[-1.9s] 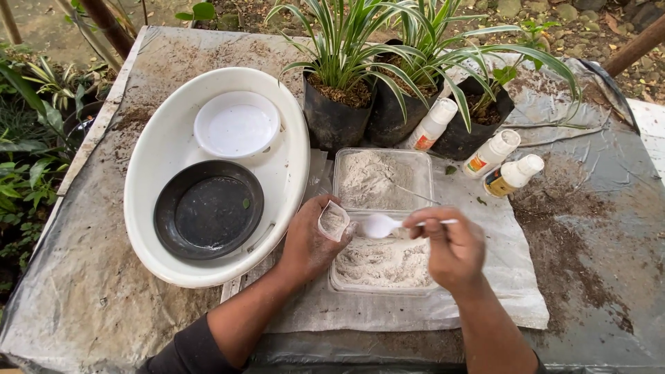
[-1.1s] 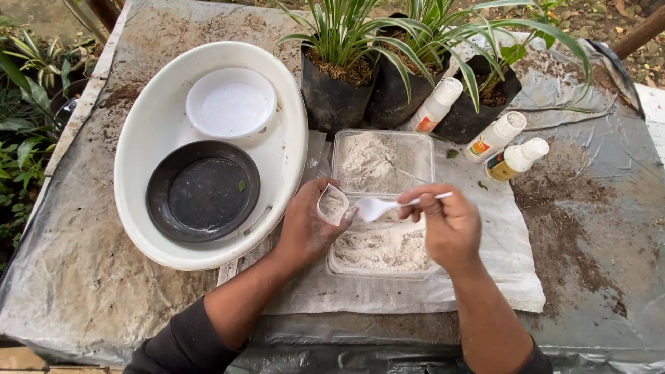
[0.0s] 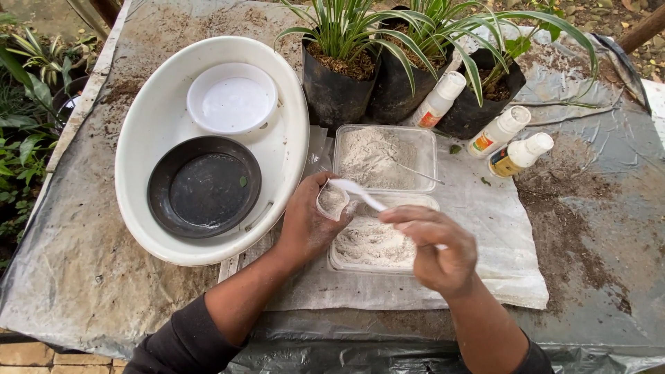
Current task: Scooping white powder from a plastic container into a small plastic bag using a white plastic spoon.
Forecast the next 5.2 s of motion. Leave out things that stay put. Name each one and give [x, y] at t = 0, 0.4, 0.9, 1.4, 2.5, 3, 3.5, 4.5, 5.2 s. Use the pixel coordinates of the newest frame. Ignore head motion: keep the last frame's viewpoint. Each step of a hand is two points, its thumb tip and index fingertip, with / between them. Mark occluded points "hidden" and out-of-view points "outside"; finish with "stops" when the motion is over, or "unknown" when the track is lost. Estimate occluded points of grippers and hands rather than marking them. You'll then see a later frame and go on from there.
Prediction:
white plastic spoon: [372, 202] [410, 202] [410, 200] [416, 198] [414, 206] [407, 205] [396, 201] [400, 192] [389, 201]
small clear plastic bag: [332, 202] [334, 206] [314, 203] [316, 189] [327, 201] [327, 200] [331, 202] [333, 207] [332, 209]
left hand: [354, 209]/[337, 176] [350, 210]/[333, 195] [315, 234]/[319, 224] [301, 213]/[304, 214] [322, 223]/[328, 220] [341, 223]/[309, 174] [340, 219]/[335, 181] [348, 216]/[337, 182] [346, 219]/[337, 184]
right hand: [412, 228]/[394, 234] [442, 213]/[426, 206] [440, 204]/[422, 200] [447, 202]/[427, 198] [442, 202]/[423, 203] [431, 194]/[416, 190] [413, 186]/[404, 189] [442, 180]/[432, 179] [399, 193]/[391, 199]

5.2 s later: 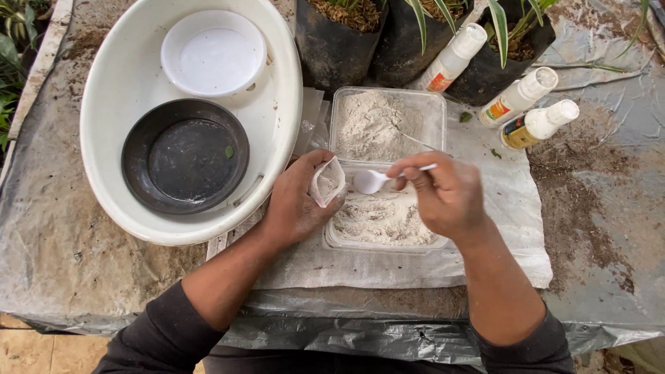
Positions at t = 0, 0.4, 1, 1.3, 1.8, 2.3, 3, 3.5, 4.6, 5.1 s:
white plastic spoon: [391, 177] [382, 178] [395, 176] [366, 183] [372, 186] [396, 182] [361, 186] [361, 197] [379, 180] [399, 173]
left hand: [342, 194]/[333, 156] [342, 189]/[325, 157] [345, 194]/[331, 159] [345, 189]/[330, 159] [348, 197]/[339, 159] [337, 196]/[332, 161] [338, 180]/[321, 156] [336, 188]/[325, 156] [344, 189]/[332, 162] [347, 191]/[329, 161]
right hand: [403, 167]/[393, 174] [393, 169]/[379, 173] [436, 178]/[422, 176] [416, 207]/[394, 212] [390, 184]/[378, 188] [399, 196]/[399, 201] [381, 196]/[367, 202] [382, 207]/[369, 214] [395, 174]/[381, 176] [427, 157]/[407, 162]

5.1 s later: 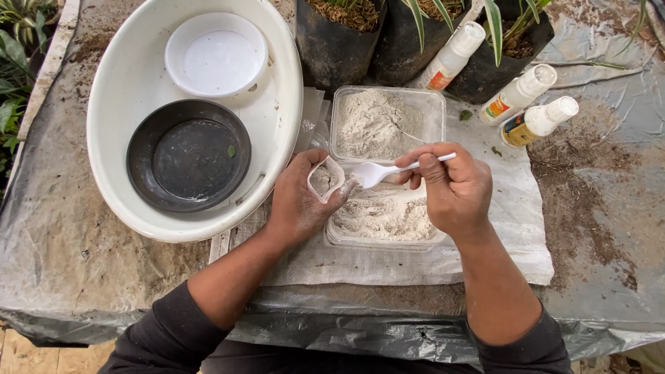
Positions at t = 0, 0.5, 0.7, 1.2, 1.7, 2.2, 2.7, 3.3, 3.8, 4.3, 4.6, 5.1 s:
white plastic spoon: [398, 169] [411, 169] [385, 179] [350, 186] [385, 183] [384, 183] [419, 180] [443, 178] [442, 179] [438, 182] [423, 185] [384, 192]
right hand: [426, 153]/[406, 159] [472, 154]/[454, 156] [425, 189]/[412, 186] [386, 208]/[368, 215] [437, 201]/[415, 207] [408, 194]/[395, 198] [462, 197]/[425, 195] [467, 176]/[454, 183] [466, 170]/[453, 180] [448, 182]/[444, 181] [425, 195]/[424, 199] [381, 221]/[369, 222]

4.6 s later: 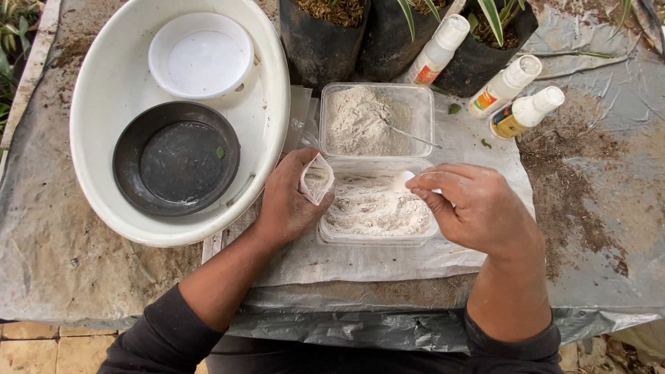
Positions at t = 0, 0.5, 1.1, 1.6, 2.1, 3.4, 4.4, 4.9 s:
white plastic spoon: [412, 180] [374, 189] [354, 187] [358, 197] [376, 176] [369, 179] [402, 169] [378, 171]
right hand: [415, 189]/[414, 194] [373, 217]/[360, 218] [370, 212]/[361, 213] [373, 205]/[363, 209] [394, 167]/[380, 175] [383, 172]/[375, 178] [440, 174]/[422, 174] [389, 163]/[375, 171]

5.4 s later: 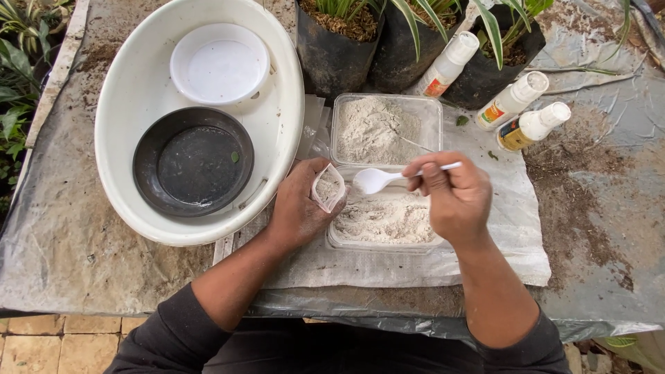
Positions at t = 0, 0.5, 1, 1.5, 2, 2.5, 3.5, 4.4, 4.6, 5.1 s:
white plastic spoon: [401, 176] [378, 186] [413, 177] [376, 187] [401, 183] [353, 195] [355, 192] [391, 187] [404, 185] [377, 182]
right hand: [426, 162]/[410, 169] [410, 201]/[396, 201] [455, 175]/[435, 172] [389, 174]/[378, 181] [452, 183]/[433, 177] [371, 221]/[361, 214] [377, 212]/[359, 218] [437, 205]/[416, 211] [426, 183]/[412, 182] [395, 169]/[383, 176]

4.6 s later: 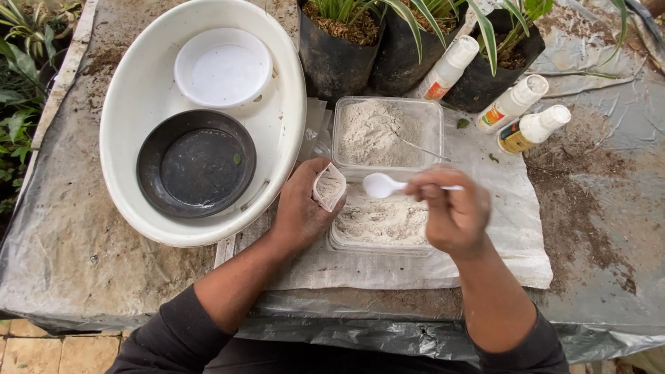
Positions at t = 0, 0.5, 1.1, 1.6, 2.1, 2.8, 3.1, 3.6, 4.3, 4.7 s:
white plastic spoon: [405, 186] [378, 183] [415, 172] [360, 193] [359, 192] [381, 181] [390, 178] [383, 184] [373, 187] [392, 177]
right hand: [427, 184]/[412, 183] [396, 171]/[384, 177] [463, 164]/[446, 162] [396, 220]/[377, 229] [405, 207]/[388, 218] [397, 167]/[381, 175] [419, 157]/[399, 165] [426, 191]/[409, 193] [392, 173]/[378, 180] [418, 156]/[399, 164]

